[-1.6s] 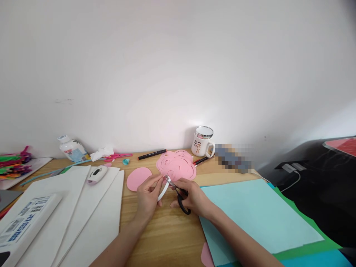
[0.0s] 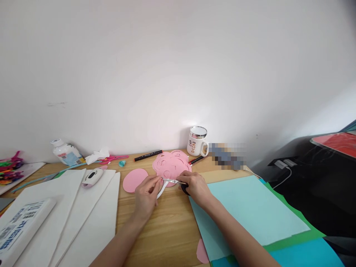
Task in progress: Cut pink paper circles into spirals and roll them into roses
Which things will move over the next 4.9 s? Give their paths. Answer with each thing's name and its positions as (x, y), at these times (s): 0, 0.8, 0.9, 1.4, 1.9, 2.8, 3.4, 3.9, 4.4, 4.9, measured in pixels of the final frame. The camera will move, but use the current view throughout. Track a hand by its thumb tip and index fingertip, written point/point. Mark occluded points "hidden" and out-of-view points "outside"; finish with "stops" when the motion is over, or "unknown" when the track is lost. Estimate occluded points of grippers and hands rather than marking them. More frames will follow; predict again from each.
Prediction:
black-handled scissors: (178, 182) (188, 192) (186, 196) (184, 210) (184, 212) (178, 217) (171, 214) stops
white tape roll: (162, 190) (162, 196) (161, 196) (162, 199) stops
left hand: (163, 181)/(164, 179) (164, 183)/(166, 183) (163, 182)/(164, 181) (167, 183)/(166, 183) (166, 184)/(168, 183) (164, 186)/(169, 186) (162, 182)/(164, 179) (156, 180)/(158, 176) (158, 179)/(159, 175) (162, 180)/(163, 178)
right hand: (184, 185)/(175, 185) (188, 197)/(178, 187) (190, 200)/(178, 193) (190, 218)/(172, 203) (173, 196)/(173, 197) (171, 195)/(171, 200) unknown

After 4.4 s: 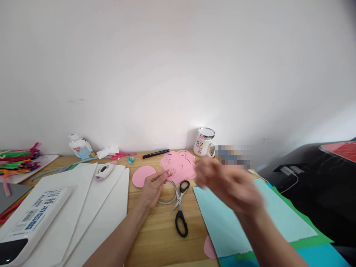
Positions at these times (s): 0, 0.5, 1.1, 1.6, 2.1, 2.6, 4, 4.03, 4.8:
left hand: (168, 174)/(169, 171) (172, 175)/(173, 173) (174, 176)/(174, 174) (174, 177)/(174, 175) (174, 177)/(175, 175) (172, 175)/(172, 172) (176, 179)/(177, 177) (176, 179)/(177, 177) (174, 177)/(174, 175)
right hand: (185, 173)/(181, 173) (175, 178)/(175, 184) (173, 179)/(174, 183) (174, 178)/(176, 180) (175, 179)/(177, 178) (176, 178)/(178, 182) (174, 180)/(174, 186) (174, 180)/(174, 186) (174, 183)/(179, 186)

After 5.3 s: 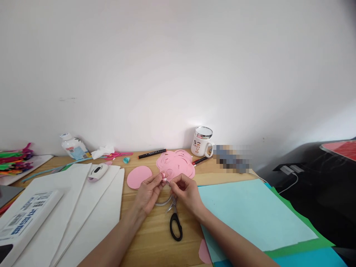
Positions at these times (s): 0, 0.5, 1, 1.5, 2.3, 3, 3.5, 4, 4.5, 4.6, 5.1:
small rolled pink paper rose: (164, 176) (167, 177) (169, 180) (170, 181) (167, 179) (171, 182) (165, 176) (163, 175) (168, 179) stops
left hand: (165, 177)/(165, 175) (166, 178)/(167, 175) (170, 181)/(171, 178) (170, 182)/(172, 179) (168, 180)/(169, 177) (172, 183)/(174, 181) (164, 177)/(165, 175) (163, 176)/(164, 175) (167, 178)/(168, 177) (167, 179)/(168, 177) (170, 181)/(171, 179)

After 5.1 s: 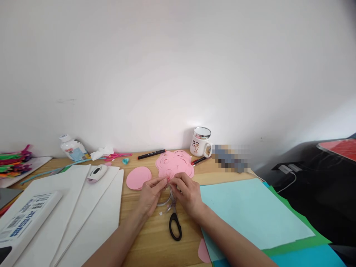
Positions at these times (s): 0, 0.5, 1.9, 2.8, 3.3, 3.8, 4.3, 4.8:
small rolled pink paper rose: (169, 180) (168, 179) (149, 159) (143, 159) stops
left hand: (169, 181)/(170, 179) (169, 181)/(171, 179) (147, 171)/(151, 178) (141, 169)/(147, 171) (141, 169)/(147, 171) (141, 172)/(146, 176) (154, 180)/(159, 175) (156, 176)/(159, 171)
right hand: (173, 182)/(171, 184) (172, 182)/(170, 182) (150, 160)/(149, 161) (142, 158)/(144, 157) (147, 157)/(142, 159) (153, 156)/(150, 156) (178, 174)/(176, 169) (175, 176)/(175, 171)

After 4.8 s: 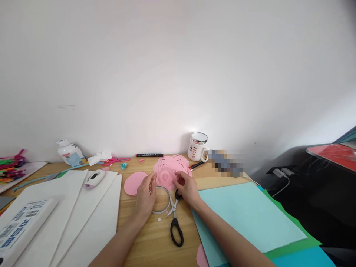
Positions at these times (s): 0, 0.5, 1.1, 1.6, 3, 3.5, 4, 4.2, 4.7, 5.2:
pink paper spiral: (168, 177) (177, 166) (168, 189) (168, 204) (166, 205) (167, 206) (168, 206) (168, 206) (167, 208) (169, 210)
left hand: (155, 181)/(158, 176) (158, 178)/(161, 180) (164, 182)/(166, 187) (169, 186)/(163, 197) (168, 185)/(164, 197) (169, 186)/(162, 197) (170, 185)/(162, 198) (170, 186)/(161, 199) (170, 187)/(169, 194) (171, 189)/(170, 200)
right hand: (174, 181)/(174, 176) (183, 170)/(183, 172) (178, 173)/(173, 183) (173, 186)/(169, 186) (172, 186)/(166, 186) (171, 186)/(167, 189) (171, 187)/(169, 181) (171, 186)/(170, 180) (172, 187)/(174, 181) (169, 195)/(176, 188)

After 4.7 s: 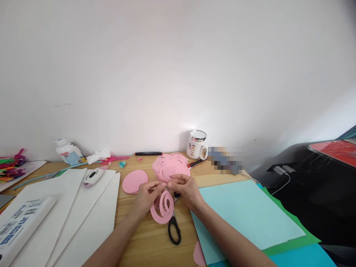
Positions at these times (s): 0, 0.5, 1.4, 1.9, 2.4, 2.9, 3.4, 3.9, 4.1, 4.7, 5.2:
pink paper spiral: (163, 205) (165, 207) (160, 225) (163, 216) (164, 201) (163, 194) stops
left hand: (167, 185)/(166, 192) (168, 187)/(167, 197) (173, 200)/(163, 211) (173, 193)/(163, 202) (168, 187)/(168, 196) (165, 181)/(165, 199) (165, 182)/(164, 195) stops
right hand: (168, 184)/(171, 178) (165, 193)/(173, 186) (161, 221)/(169, 195) (162, 201)/(170, 193) (168, 183)/(165, 182) (172, 178)/(170, 174) (170, 181)/(173, 180) (172, 178)/(171, 174) stops

